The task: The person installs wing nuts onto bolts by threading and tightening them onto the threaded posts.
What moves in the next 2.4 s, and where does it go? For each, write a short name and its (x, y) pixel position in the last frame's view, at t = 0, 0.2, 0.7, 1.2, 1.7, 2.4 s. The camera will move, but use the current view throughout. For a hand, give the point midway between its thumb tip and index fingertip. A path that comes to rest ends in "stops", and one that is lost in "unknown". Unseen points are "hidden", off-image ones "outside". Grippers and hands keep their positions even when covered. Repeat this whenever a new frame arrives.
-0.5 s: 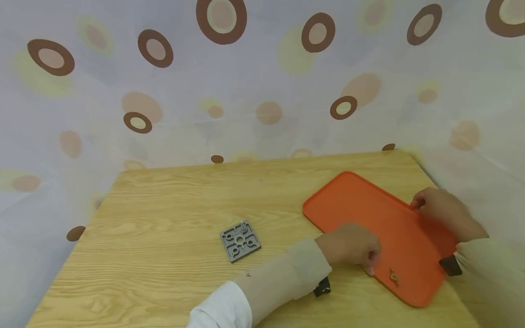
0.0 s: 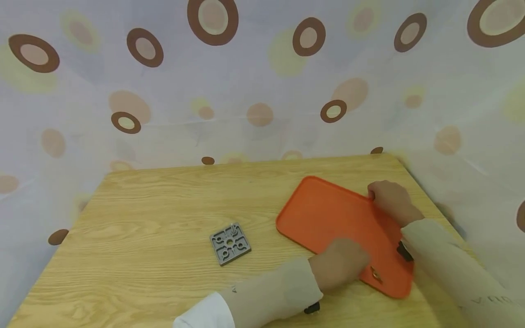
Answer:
orange plastic tray: (345, 232) (337, 230) (314, 213) (299, 200) (290, 194) hidden
left hand: (359, 265) (352, 264) (330, 244) (318, 228) (313, 220) unknown
right hand: (380, 196) (369, 191) (337, 179) (320, 169) (308, 162) unknown

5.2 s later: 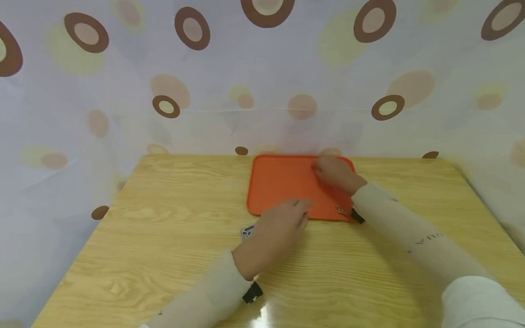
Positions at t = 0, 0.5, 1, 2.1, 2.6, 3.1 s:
gray square metal plate with bolt: (254, 239) (264, 239) (267, 237) (298, 242) (301, 242) hidden
left hand: (316, 210) (277, 227) (271, 238) (298, 238) (302, 238) unknown
right hand: (319, 168) (341, 194) (348, 212) stops

